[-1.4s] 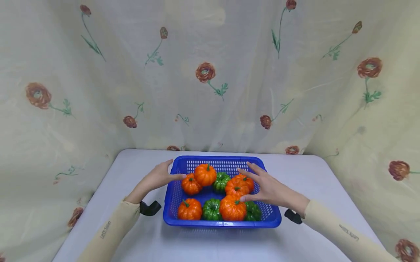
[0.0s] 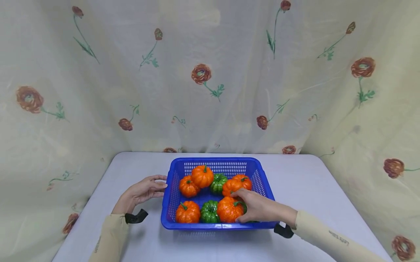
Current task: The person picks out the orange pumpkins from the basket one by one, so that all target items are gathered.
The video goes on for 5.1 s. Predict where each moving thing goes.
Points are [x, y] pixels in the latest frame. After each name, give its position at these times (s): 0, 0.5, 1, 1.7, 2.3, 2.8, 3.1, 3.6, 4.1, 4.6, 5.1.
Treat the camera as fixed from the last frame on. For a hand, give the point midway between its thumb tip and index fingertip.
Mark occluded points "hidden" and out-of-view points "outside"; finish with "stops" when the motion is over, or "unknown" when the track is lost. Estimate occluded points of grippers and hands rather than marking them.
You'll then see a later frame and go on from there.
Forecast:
orange pumpkin: [230, 210] [232, 208] [253, 183] [280, 167] [278, 175] stops
right hand: [236, 203] [237, 200] [257, 177] [283, 162] [281, 170] [282, 173] [283, 172] [281, 162] [260, 166] [235, 183] [235, 187]

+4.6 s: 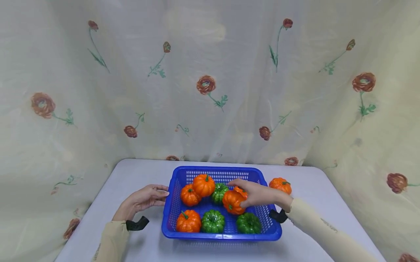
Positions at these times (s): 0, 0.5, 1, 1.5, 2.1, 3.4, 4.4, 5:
orange pumpkin: [234, 202] [234, 203] [234, 202] [243, 191] [284, 175] [303, 192] stops
right hand: [237, 192] [236, 196] [238, 195] [247, 183] [286, 170] [305, 184] [282, 169] [248, 177]

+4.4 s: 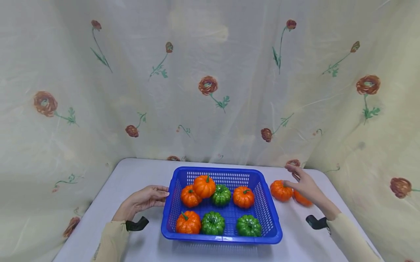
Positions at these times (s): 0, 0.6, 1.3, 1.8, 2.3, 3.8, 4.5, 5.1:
orange pumpkin: [243, 197] [243, 197] [243, 197] [243, 197] [241, 197] [296, 196] [291, 211] [292, 211]
right hand: [283, 171] [249, 179] [245, 189] [246, 191] [244, 191] [296, 188] [292, 202] [293, 199]

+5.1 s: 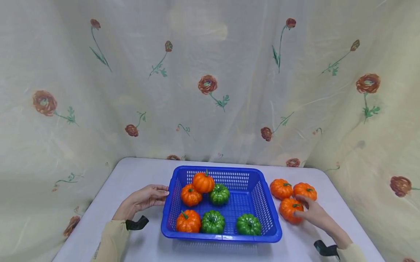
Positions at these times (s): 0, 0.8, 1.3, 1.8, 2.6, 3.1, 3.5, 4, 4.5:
orange pumpkin: [203, 182] [203, 182] [203, 182] [203, 183] [203, 182] [219, 182] [255, 183] [306, 195] [320, 213]
right hand: [292, 198] [256, 176] [227, 175] [213, 176] [210, 178] [224, 177] [259, 178] [306, 189] [320, 204]

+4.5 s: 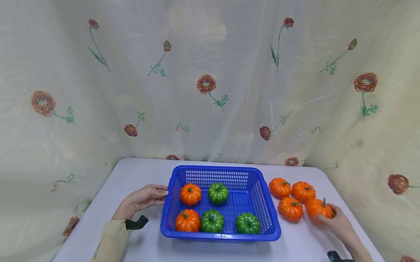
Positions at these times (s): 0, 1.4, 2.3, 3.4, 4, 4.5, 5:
orange pumpkin: [188, 221] [188, 221] [188, 221] [189, 211] [230, 192] [292, 207] [307, 225]
right hand: [319, 203] [280, 180] [206, 201] [197, 203] [236, 186] [295, 199] [309, 217]

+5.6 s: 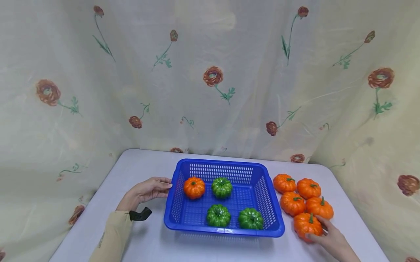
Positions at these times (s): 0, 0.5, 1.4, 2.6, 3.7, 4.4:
orange pumpkin: [194, 188] [194, 188] [194, 188] [194, 188] [205, 185] [256, 185]
right hand: [308, 218] [304, 201] [240, 171] [202, 183] [212, 179] [262, 180]

